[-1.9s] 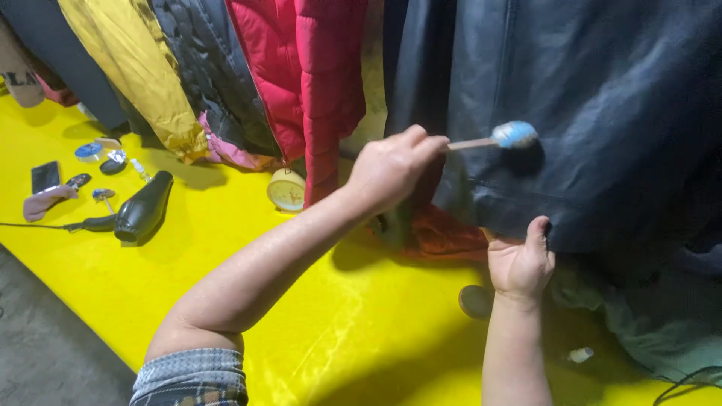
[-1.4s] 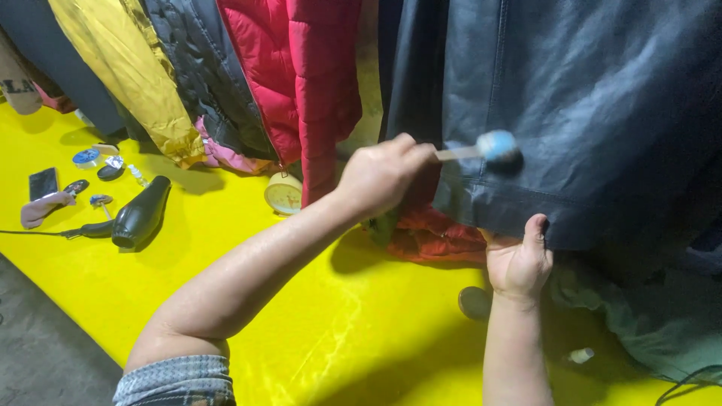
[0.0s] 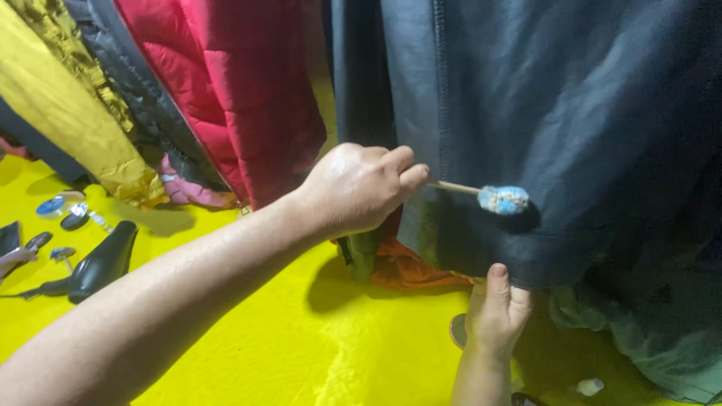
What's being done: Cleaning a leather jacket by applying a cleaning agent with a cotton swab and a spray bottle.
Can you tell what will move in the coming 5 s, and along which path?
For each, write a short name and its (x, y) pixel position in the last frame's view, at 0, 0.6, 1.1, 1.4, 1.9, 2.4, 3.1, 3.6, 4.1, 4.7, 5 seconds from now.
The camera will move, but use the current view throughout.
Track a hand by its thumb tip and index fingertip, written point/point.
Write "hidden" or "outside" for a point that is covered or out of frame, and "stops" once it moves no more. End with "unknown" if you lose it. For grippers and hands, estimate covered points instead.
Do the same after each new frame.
wooden swab with blue and white head: (474, 191) (478, 142) (505, 182) (523, 140) (558, 153) (598, 179) (500, 111) (439, 114) (441, 129) (415, 93) (434, 109)
black leather jacket: (525, 118) (528, 110) (538, 110) (536, 101) (536, 99) (536, 95) (529, 143) (529, 115) (535, 119) stops
left hand: (404, 172)/(411, 164) (421, 149)/(411, 145) (441, 169)/(435, 162) (458, 140)/(457, 134) (493, 155)/(502, 146) (550, 164)/(553, 154) (435, 107)/(421, 94) (391, 108)/(369, 97) (393, 117)/(373, 104) (368, 104)/(347, 101) (386, 109)/(362, 99)
right hand: (496, 271)/(505, 245) (484, 271)/(483, 252) (482, 269)/(500, 248) (484, 274)/(497, 253) (482, 272)/(495, 247) (484, 270)/(496, 245) (488, 270)/(504, 249) (492, 271)/(510, 246) (492, 269)/(508, 245) (491, 271)/(515, 244) (490, 270)/(509, 245)

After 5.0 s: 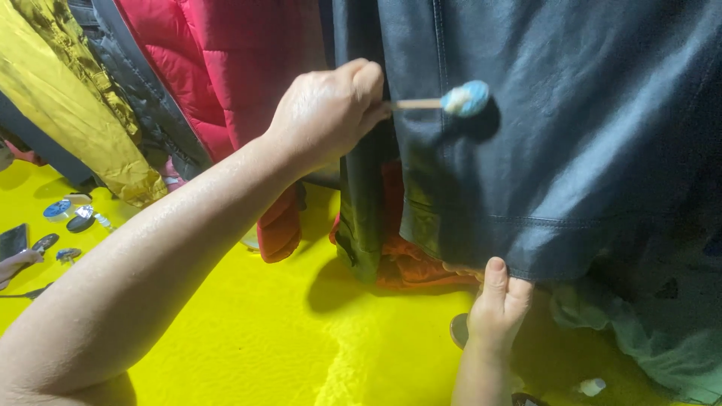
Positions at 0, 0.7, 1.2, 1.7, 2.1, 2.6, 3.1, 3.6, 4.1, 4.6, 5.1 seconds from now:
wooden swab with blue and white head: (434, 104) (468, 118) (478, 70) (512, 98) (535, 114) (560, 87) (607, 70) (639, 41) (645, 47) (583, 29) (525, 21)
black leather jacket: (536, 113) (540, 106) (532, 109) (526, 129) (533, 83) (537, 119) (546, 118) (554, 116) (557, 110) (547, 105) (544, 103)
left hand: (386, 106)/(362, 96) (424, 109)/(401, 99) (428, 76)/(408, 71) (455, 91)/(437, 84) (477, 85)/(470, 83) (502, 63)/(494, 61) (557, 51)/(551, 43) (593, 21)/(582, 16) (598, 3)/outside (526, 7)/outside (471, 27)/(459, 2)

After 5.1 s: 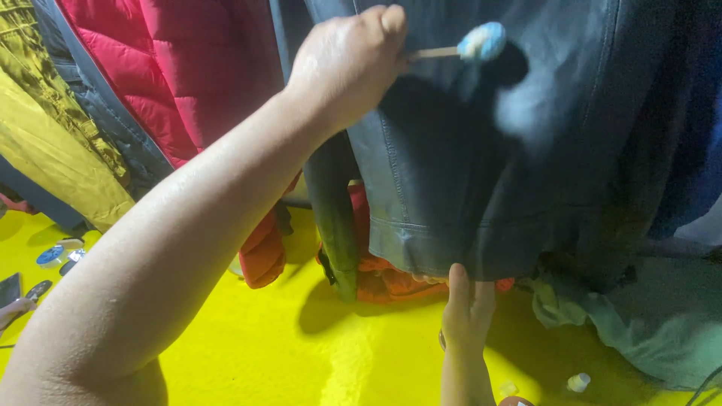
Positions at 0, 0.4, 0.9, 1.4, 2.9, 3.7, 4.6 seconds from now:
wooden swab with blue and white head: (450, 52) (421, 59) (402, 108) (377, 100) (412, 302) (534, 145) (483, 117)
black leather jacket: (485, 118) (480, 120) (486, 119) (482, 123) (449, 111) (437, 78) (414, 130)
left hand: (405, 59)/(390, 40) (376, 64)/(357, 56) (358, 106)/(337, 98) (338, 102)/(310, 93) (404, 360)/(417, 344) (413, 217)/(420, 216) (406, 268)/(403, 240)
right hand: (457, 272)/(469, 248) (454, 275)/(471, 247) (451, 271)/(464, 243) (452, 274)/(461, 249) (444, 364)/(439, 352) (556, 208)/(560, 192) (545, 165)/(535, 124)

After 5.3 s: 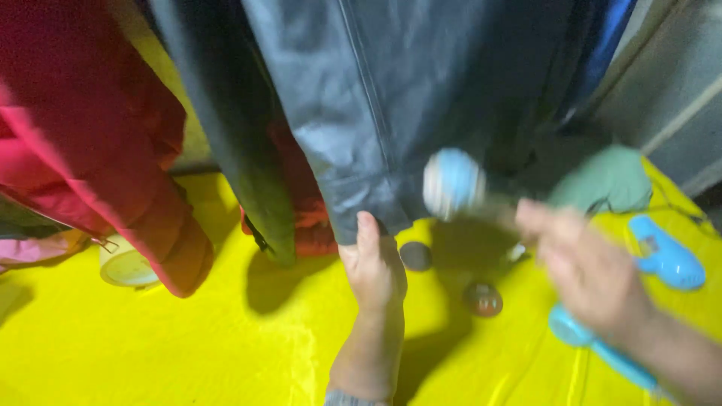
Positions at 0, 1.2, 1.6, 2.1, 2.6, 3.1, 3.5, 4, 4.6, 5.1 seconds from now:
wooden swab with blue and white head: (491, 205) (439, 180) (472, 165) (486, 160) (475, 162) (459, 174) (432, 174) (465, 151) (420, 165) (439, 144)
black leather jacket: (400, 85) (433, 39) (471, 22) (512, 21) (507, 36) (497, 42) (423, 47) (447, 48) (415, 35) (418, 34)
left hand: (364, 218)/(365, 189) (358, 213)/(368, 192) (353, 213)/(366, 202) (359, 214)/(346, 183) (354, 216)/(350, 199) (364, 221)/(364, 192) (349, 218)/(359, 200) (361, 219)/(362, 183) (349, 222)/(350, 186) (347, 225)/(350, 184)
right hand: (546, 252)/(532, 220) (483, 237)/(476, 209) (510, 230)/(504, 200) (523, 230)/(525, 199) (517, 234)/(521, 200) (512, 237)/(506, 200) (491, 228)/(474, 196) (503, 218)/(495, 184) (479, 226)/(465, 194) (486, 213)/(472, 179)

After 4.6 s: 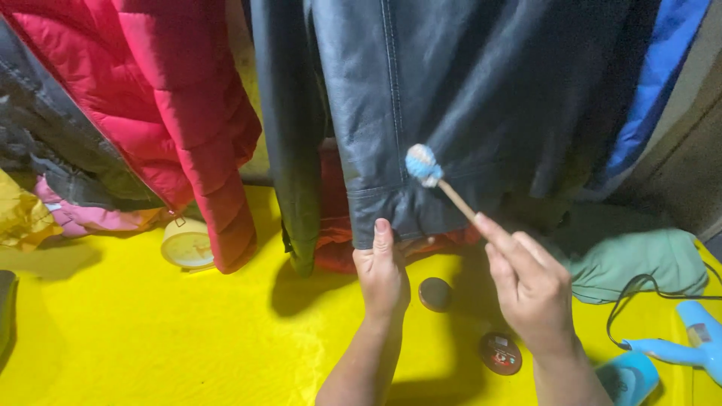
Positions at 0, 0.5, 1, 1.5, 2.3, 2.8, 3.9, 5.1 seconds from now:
wooden swab with blue and white head: (448, 191) (465, 175) (456, 209) (432, 214) (464, 193) (484, 181) (477, 197) (506, 184)
black leather jacket: (451, 85) (454, 84) (451, 88) (443, 85) (431, 97) (431, 94) (435, 88) (470, 75)
left hand: (382, 225)/(388, 198) (381, 226)/(389, 196) (377, 226)/(385, 196) (403, 196)/(403, 180) (373, 215)/(368, 187) (372, 210)/(376, 185) (375, 215)/(385, 194) (479, 189)/(478, 179)
right hand: (492, 250)/(482, 218) (499, 238)/(489, 205) (503, 264)/(492, 232) (474, 271)/(461, 239) (596, 341)/(611, 334) (507, 239)/(505, 210) (505, 247)/(506, 219) (521, 239)/(524, 214)

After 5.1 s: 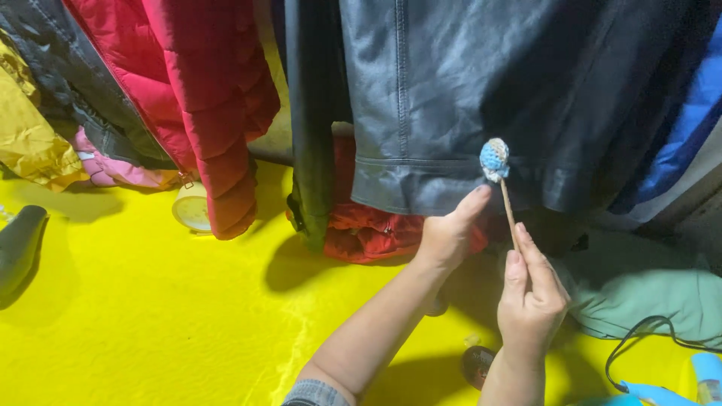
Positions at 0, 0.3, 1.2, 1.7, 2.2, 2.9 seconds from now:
wooden swab with blue and white head: (505, 197) (507, 198) (545, 196) (502, 199) (484, 266) (441, 316)
black leather jacket: (479, 79) (483, 80) (465, 96) (463, 101) (430, 172) (430, 172)
left hand: (478, 199)/(480, 189) (464, 190)/(471, 179) (432, 193)/(456, 185) (443, 197)/(472, 200) (435, 290)/(447, 280) outside
right hand: (514, 257)/(520, 232) (518, 256)/(527, 231) (543, 265)/(551, 232) (519, 269)/(522, 233) (508, 326)/(505, 306) (450, 359)/(455, 337)

